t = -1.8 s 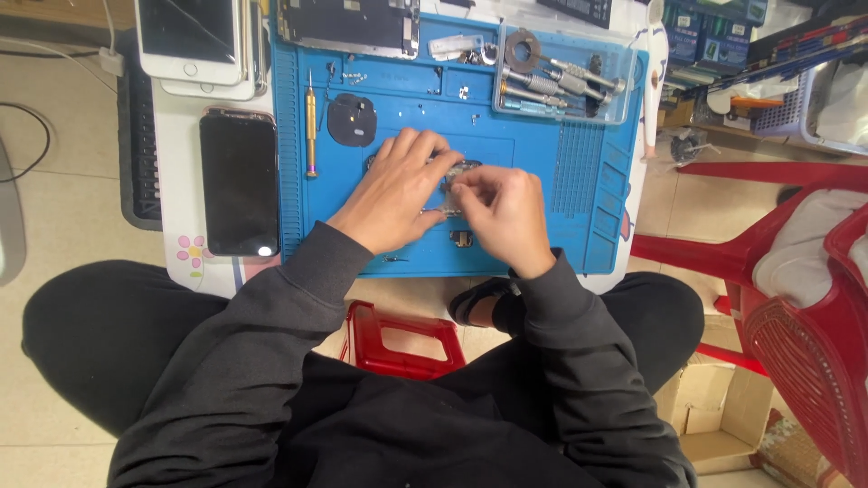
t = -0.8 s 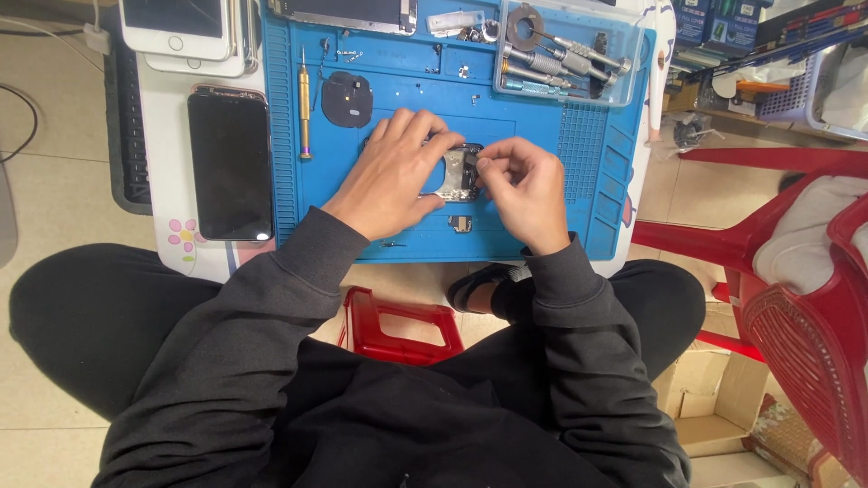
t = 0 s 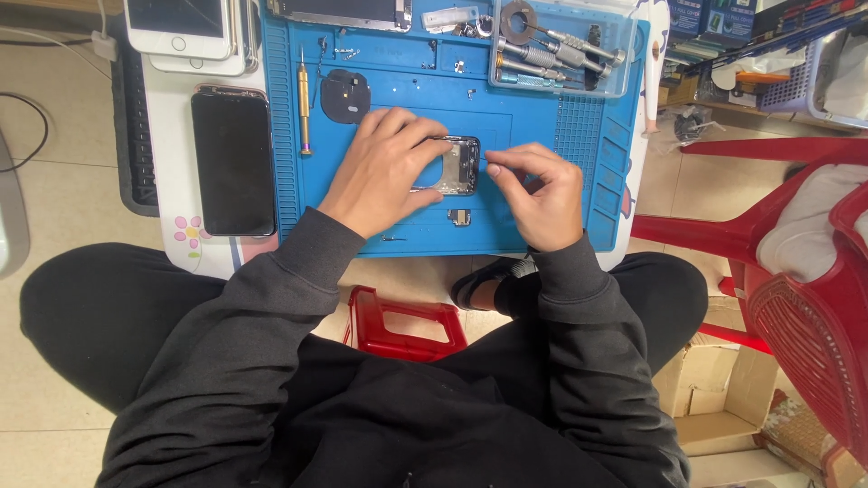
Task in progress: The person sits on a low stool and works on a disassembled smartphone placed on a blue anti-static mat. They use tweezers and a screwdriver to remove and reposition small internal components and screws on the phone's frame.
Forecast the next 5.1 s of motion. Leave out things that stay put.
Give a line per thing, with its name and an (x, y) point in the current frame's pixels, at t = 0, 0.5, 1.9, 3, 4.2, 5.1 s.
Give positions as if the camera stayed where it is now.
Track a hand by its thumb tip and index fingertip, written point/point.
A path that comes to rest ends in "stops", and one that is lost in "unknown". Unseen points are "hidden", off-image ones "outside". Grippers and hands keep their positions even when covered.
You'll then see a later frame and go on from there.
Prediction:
small dark flat blade: (484, 163) (464, 165) (456, 160) stops
right hand: (493, 163)/(485, 155) (476, 170)/(467, 165) (462, 175)/(455, 173) stops

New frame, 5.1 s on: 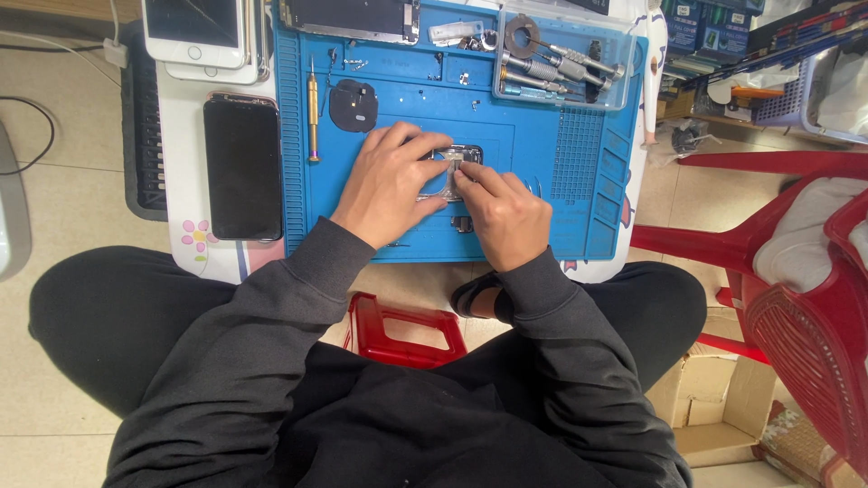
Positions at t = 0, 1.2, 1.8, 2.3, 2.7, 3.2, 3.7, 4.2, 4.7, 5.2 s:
curved metal tweezers: hidden hidden hidden hidden hidden hidden (541, 219) (541, 219) (536, 205) (548, 189)
small dark flat blade: (457, 165) (459, 166) (458, 169) (456, 166) (456, 164) (473, 158) (573, 181) (561, 208) hidden hidden
left hand: (441, 200)/(446, 166) (440, 201)/(443, 171) (440, 201)/(443, 175) (440, 200)/(443, 175) (440, 200)/(443, 175) (443, 200)/(442, 175) (458, 155)/(455, 155) (451, 152)/(449, 155) (457, 150)/(451, 154) (443, 188)/(449, 165)
right hand: (460, 184)/(457, 181) (465, 176)/(460, 172) (466, 184)/(457, 180) (463, 180)/(456, 178) (462, 180)/(456, 180) (480, 162)/(473, 160) (579, 183)/(575, 176) (572, 230)/(567, 221) (533, 217)/(545, 218) (544, 195)/(542, 159)

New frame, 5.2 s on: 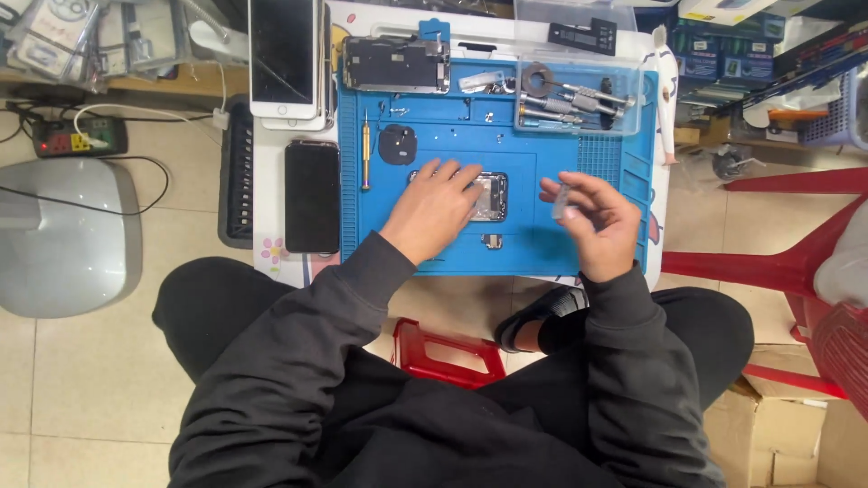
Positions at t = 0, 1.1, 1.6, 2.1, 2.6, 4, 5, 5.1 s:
curved metal tweezers: (562, 202) (526, 187) (529, 185) (534, 182) (533, 185) (526, 190) (554, 182) (567, 177)
left hand: (473, 210)/(478, 190) (462, 221)/(468, 191) (461, 222)/(469, 192) (463, 220)/(469, 192) (459, 222)/(467, 193) (458, 223)/(471, 188) (473, 179)/(476, 186) (432, 138)/(434, 145)
right hand: (557, 207)/(555, 178) (504, 181)/(499, 182) (503, 182)/(498, 182) (506, 180)/(500, 182) (504, 181)/(498, 181) (503, 182)/(495, 182) (532, 178)/(525, 185) (548, 172)/(539, 177)

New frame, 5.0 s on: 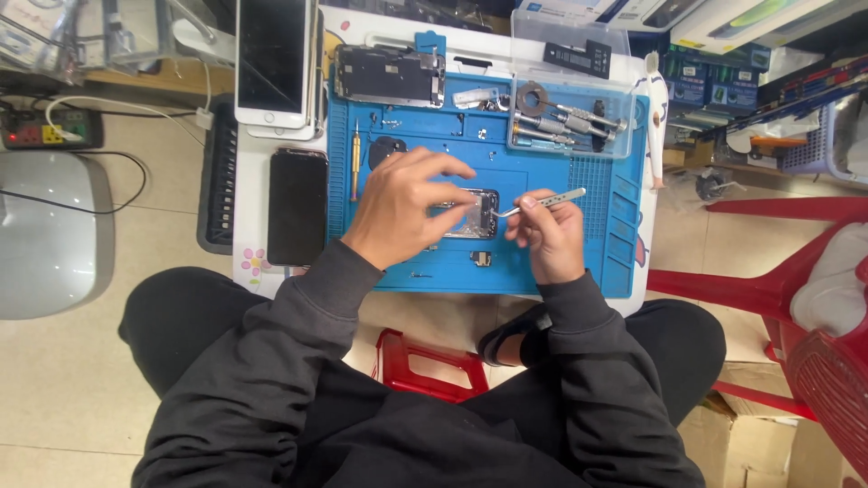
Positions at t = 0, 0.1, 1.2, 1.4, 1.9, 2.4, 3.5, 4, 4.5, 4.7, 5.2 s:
curved metal tweezers: (545, 202) (560, 199) (572, 206) (576, 205) (607, 228) (629, 241) (606, 245) (583, 235) stops
small dark flat blade: hidden hidden hidden hidden hidden hidden (566, 248) (566, 248) (559, 251) (561, 243) (497, 208)
left hand: (465, 197)/(467, 205) (424, 154)/(426, 161) (440, 167)/(438, 170) (436, 165)/(430, 165) (452, 184)/(450, 182) (439, 201)/(439, 199) (459, 237)/(464, 200) (456, 235)/(461, 203) (458, 236)/(463, 207) stops
right hand: (524, 197)/(516, 203) (540, 192)/(531, 196) (540, 197)/(533, 200) (542, 198)/(537, 199) (549, 218)/(547, 211) (582, 236)/(584, 219) (593, 254)/(611, 248) (570, 256)/(579, 250) (565, 256)/(568, 257) (566, 249)/(569, 246) (505, 207)/(503, 201)

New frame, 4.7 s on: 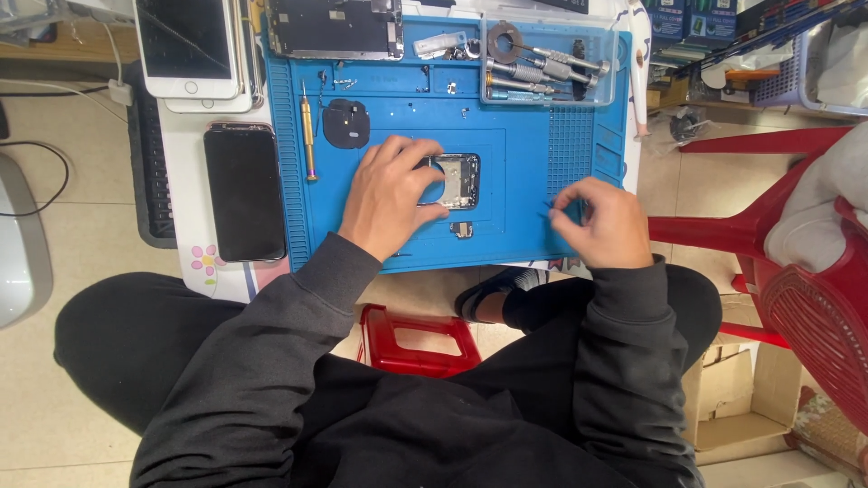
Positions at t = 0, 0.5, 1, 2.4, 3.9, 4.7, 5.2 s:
small dark flat blade: (549, 205) (479, 173) (469, 170) (467, 170) (494, 176) (483, 177) (458, 178)
right hand: (556, 212)/(559, 209) (489, 173)/(487, 166) (482, 169)/(477, 164) (478, 172)/(491, 147) (502, 178)/(495, 165) (490, 178)/(484, 169) (464, 190)/(456, 186)

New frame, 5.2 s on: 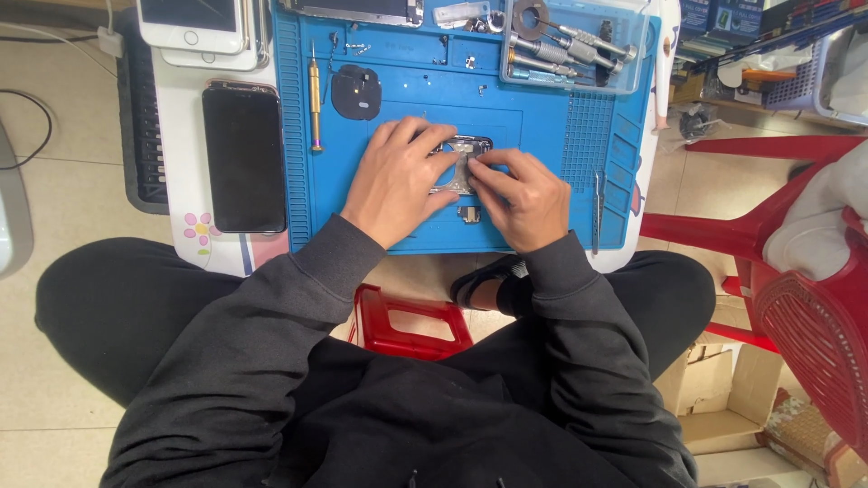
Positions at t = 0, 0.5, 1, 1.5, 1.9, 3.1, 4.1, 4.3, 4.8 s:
small dark flat blade: (469, 159) (470, 164) (470, 160) (468, 158) (469, 157) (469, 157) (497, 155) (484, 152) (481, 149)
left hand: (453, 191)/(453, 159) (453, 192)/(454, 158) (453, 191)/(454, 159) (452, 193)/(456, 159) (452, 193)/(455, 159) (453, 193)/(454, 159) (452, 195)/(456, 159) (451, 194)/(466, 146) (449, 196)/(463, 135)
right hand: (477, 172)/(469, 166) (479, 178)/(469, 173) (479, 172)/(472, 173) (477, 171)/(473, 170) (476, 171)/(471, 169) (468, 169)/(467, 171) (514, 160)/(505, 156) (503, 160)/(492, 149) (498, 151)/(492, 144)

